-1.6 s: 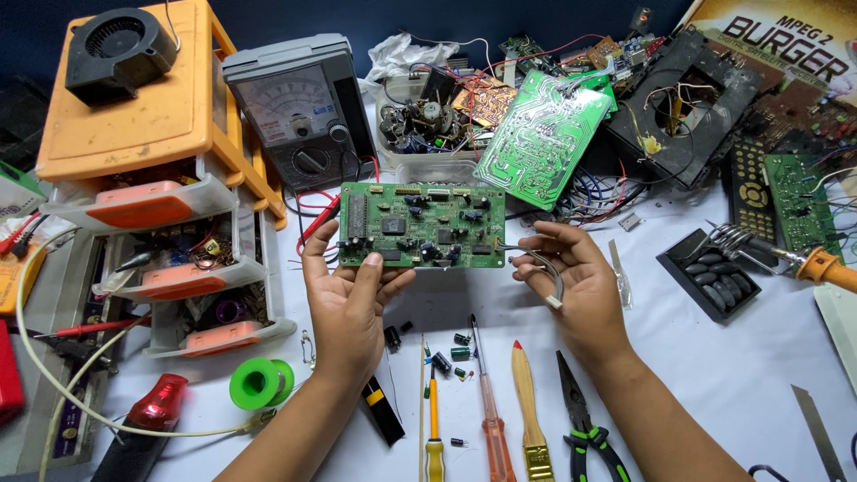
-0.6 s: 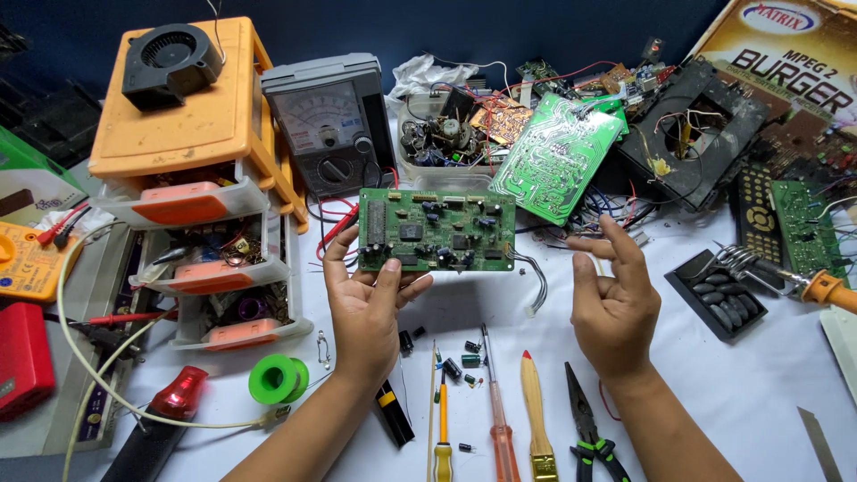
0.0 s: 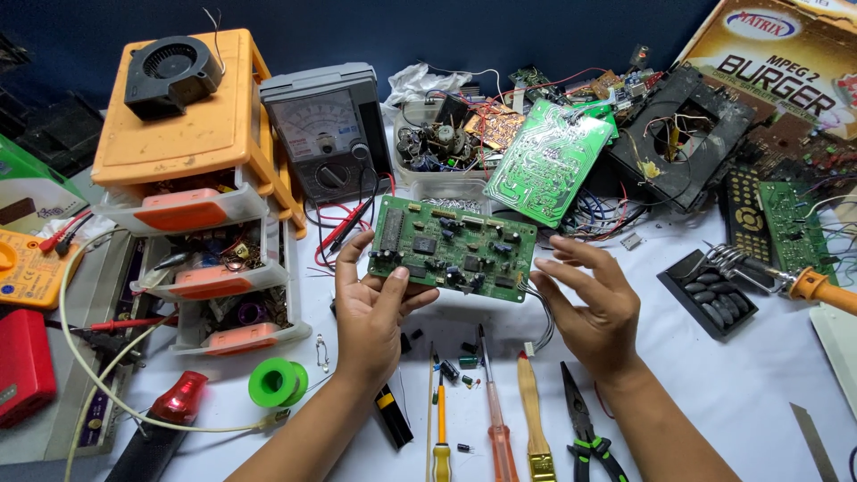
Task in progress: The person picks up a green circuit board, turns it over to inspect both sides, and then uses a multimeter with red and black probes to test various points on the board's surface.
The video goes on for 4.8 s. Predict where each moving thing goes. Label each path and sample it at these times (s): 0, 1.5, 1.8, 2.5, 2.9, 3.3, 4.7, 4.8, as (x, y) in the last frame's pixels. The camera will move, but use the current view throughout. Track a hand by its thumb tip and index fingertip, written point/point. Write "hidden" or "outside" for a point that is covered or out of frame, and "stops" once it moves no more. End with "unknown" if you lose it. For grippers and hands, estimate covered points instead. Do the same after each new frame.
green circuit board with ribbon cable: (453, 249) (483, 262) stops
left hand: (399, 273)/(370, 237) (410, 273)/(402, 252) stops
right hand: (535, 271)/(538, 259) (563, 265)/(561, 253) (564, 264)/(562, 251) (564, 263)/(564, 248) (563, 262)/(564, 248) (567, 261)/(566, 247) (566, 271)/(569, 253) (565, 271)/(569, 252)

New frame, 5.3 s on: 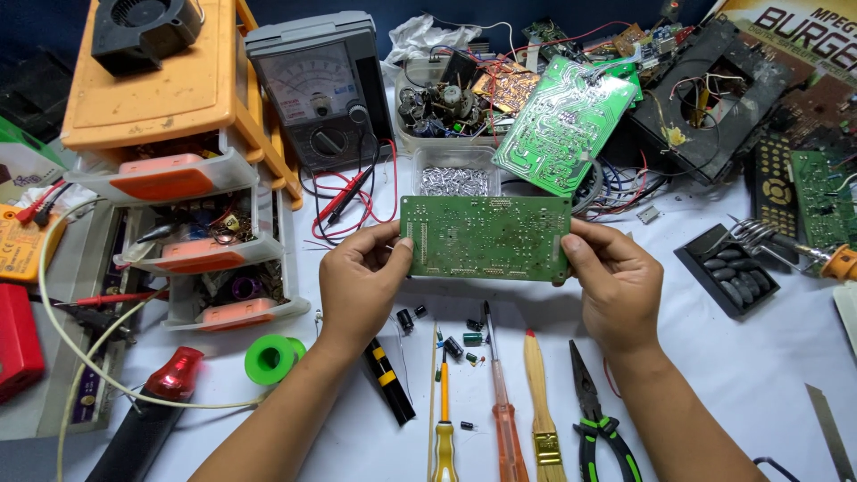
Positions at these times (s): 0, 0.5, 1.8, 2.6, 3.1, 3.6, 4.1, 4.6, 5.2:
green circuit board with ribbon cable: (485, 238) (482, 241) (478, 259) (476, 261) stops
black multimeter probe: (348, 198) (348, 198) (348, 198) (348, 198) (348, 198) (348, 198) (348, 198) (350, 188) (352, 175)
left hand: (405, 245)/(403, 224) (414, 253)/(411, 233) (410, 269)/(412, 227) (401, 325)/(431, 295) (438, 320)/(466, 306) (375, 312)/(390, 286) (329, 306)/(345, 270) (337, 205)/(353, 203) (342, 189)/(345, 191)
right hand: (568, 239)/(568, 220) (551, 245)/(554, 226) (513, 300)/(508, 224) (528, 265)/(510, 246) (607, 284)/(605, 263) outside (717, 342)/(730, 306) (580, 335)/(597, 263) (548, 327)/(546, 277)

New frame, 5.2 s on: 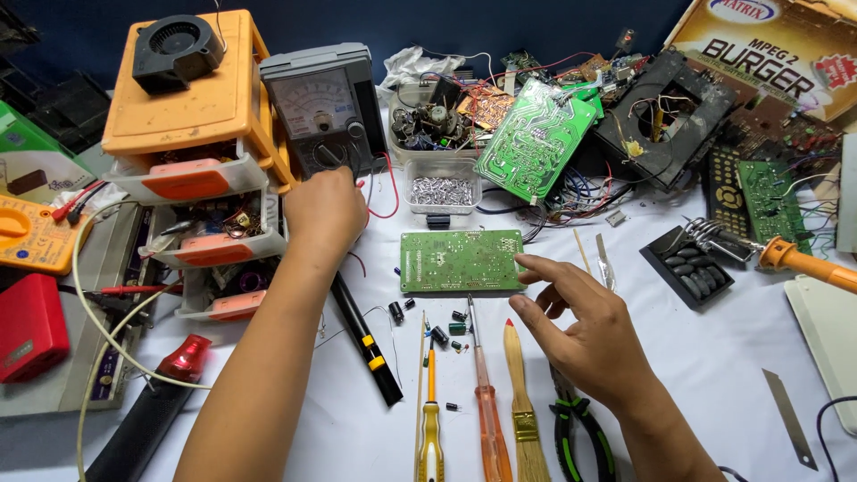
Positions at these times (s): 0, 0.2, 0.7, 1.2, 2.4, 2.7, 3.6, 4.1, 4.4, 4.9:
black multimeter probe: (349, 182) (350, 178) (358, 176) (444, 133) (253, 202) (199, 228) (186, 256) (262, 223) (336, 206) (363, 204)
red multimeter probe: (333, 209) (333, 209) (333, 209) (333, 209) (333, 209) (333, 209) (309, 151) (556, 119) (549, 189) (614, 169)
left hand: (341, 194)/(343, 197) (346, 192)/(340, 185) (373, 159)/(372, 153) (358, 197)/(363, 184) (241, 187)/(271, 179) (204, 231)/(236, 228) (194, 263)/(216, 247) (258, 213)/(276, 202) (336, 197)/(356, 193) (367, 205)/(376, 185)
right hand: (517, 303)/(515, 261) (501, 300)/(498, 258) (376, 202)/(372, 189) (436, 133)/(432, 132) (320, 134)/(344, 153) (343, 177)/(326, 184) (354, 158)/(345, 162) (559, 115)/(546, 120) (559, 170)/(531, 176) (624, 178)/(583, 150)

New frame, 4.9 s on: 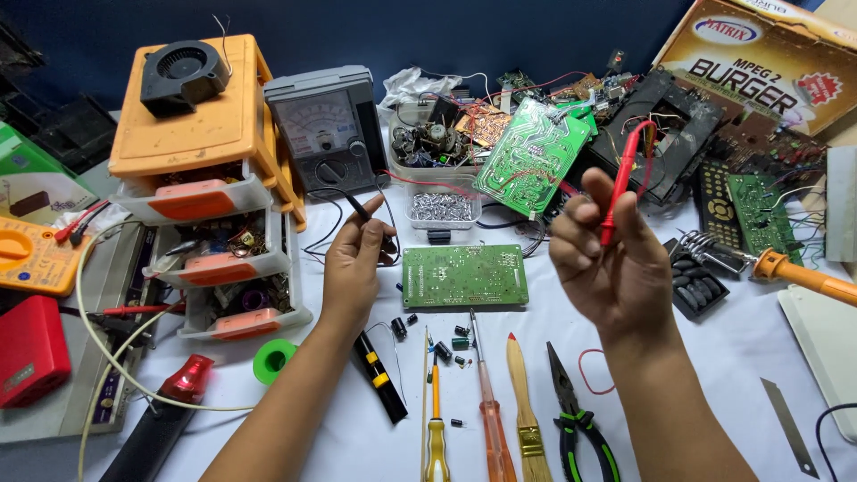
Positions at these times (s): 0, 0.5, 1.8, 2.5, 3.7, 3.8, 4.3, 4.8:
red multimeter probe: (620, 187) (576, 239) (581, 240) (569, 245) (561, 243) (561, 243) (474, 173) (523, 251)
left hand: (373, 222)/(381, 202) (376, 230)/(383, 218) (386, 235)/(383, 230) (387, 238)/(384, 231) (388, 236)/(386, 229) (382, 236)/(381, 229) stops
right hand: (626, 194)/(585, 168) (551, 229)/(550, 212) (560, 231)/(553, 228) (552, 241)/(539, 238) (551, 235)/(533, 235) (549, 234)/(532, 235) (462, 162)/(449, 171) (496, 254)/(489, 246)

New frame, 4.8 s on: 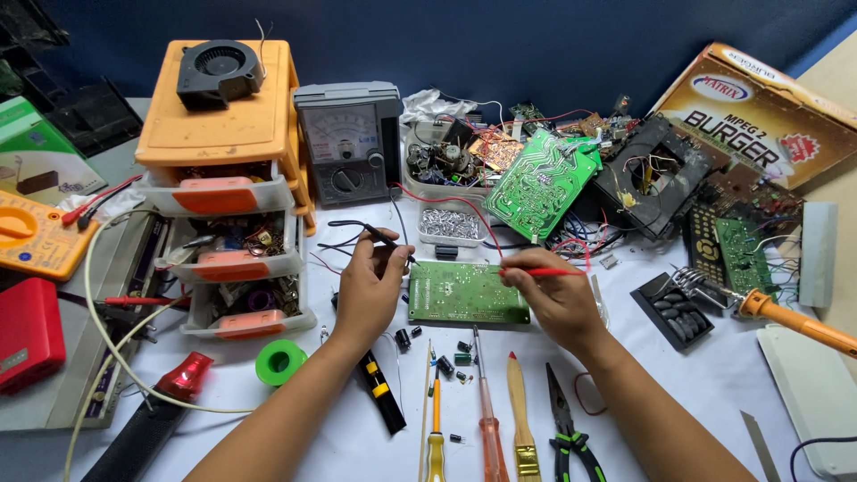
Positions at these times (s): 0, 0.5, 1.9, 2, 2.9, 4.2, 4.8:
red multimeter probe: (541, 272) (576, 274) (562, 280) (562, 280) (567, 277) (563, 275) (538, 272)
left hand: (399, 249)/(395, 242) (401, 249)/(396, 242) (411, 258)/(409, 253) stops
right hand: (509, 273)/(502, 265) (554, 261)/(550, 253) (538, 284)/(539, 273) (537, 284)/(538, 273) (538, 279)/(539, 270) (538, 274)/(541, 266) (513, 272)/(516, 263)

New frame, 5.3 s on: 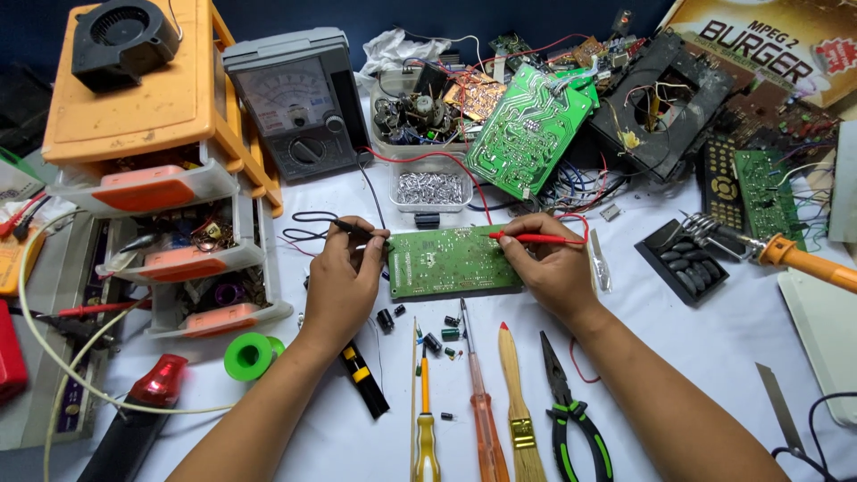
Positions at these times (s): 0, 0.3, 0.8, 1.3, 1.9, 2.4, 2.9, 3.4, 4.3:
red multimeter probe: (533, 238) (534, 241) (533, 241) (537, 255) (519, 262) (518, 262) (517, 261) (533, 255) (524, 260)
right hand: (503, 242)/(506, 233) (505, 241)/(507, 235) (504, 238)/(507, 234) (508, 257)/(512, 249) (492, 267)/(493, 259) (492, 267)/(492, 259) (492, 267)/(491, 259) (506, 258)/(508, 250) (494, 264)/(495, 255)

